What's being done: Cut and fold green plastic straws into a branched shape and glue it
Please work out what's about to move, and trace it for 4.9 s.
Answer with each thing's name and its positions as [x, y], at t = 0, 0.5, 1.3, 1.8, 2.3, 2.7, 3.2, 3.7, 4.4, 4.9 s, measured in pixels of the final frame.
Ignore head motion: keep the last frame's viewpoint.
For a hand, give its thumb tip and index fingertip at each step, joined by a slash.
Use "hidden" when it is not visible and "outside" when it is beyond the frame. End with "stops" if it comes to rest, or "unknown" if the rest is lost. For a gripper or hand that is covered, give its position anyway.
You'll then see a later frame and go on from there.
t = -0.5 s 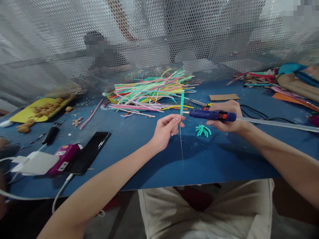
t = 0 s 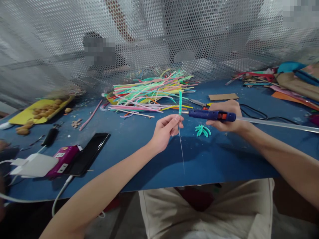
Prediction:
green fuzzy stem on a thin wire: [180, 112] [180, 113] [176, 110] [184, 114] [185, 113] [187, 110] [187, 108] [193, 112] [200, 113] [201, 115]
blue hot glue gun: [212, 116] [214, 103] [220, 101] stops
short green fuzzy piece: hidden hidden hidden hidden [201, 108] [200, 120] [197, 119] [198, 120] [200, 118] [202, 117]
left hand: [180, 118]/[183, 121] [182, 118]/[184, 120] [179, 115]/[179, 117] [188, 125]/[188, 127] [188, 125]/[188, 130] [188, 124]/[186, 130] [187, 121]/[185, 126] [188, 124]/[186, 131] [191, 126]/[188, 134] [191, 127]/[191, 135]
right hand: [204, 125]/[209, 121] [217, 109]/[213, 101] [211, 134]/[216, 134] [213, 119]/[216, 121] [202, 115]/[199, 107] [202, 120]/[202, 114] [198, 126]/[202, 119] [199, 124]/[201, 120] [200, 122]/[203, 119] [199, 128]/[201, 121]

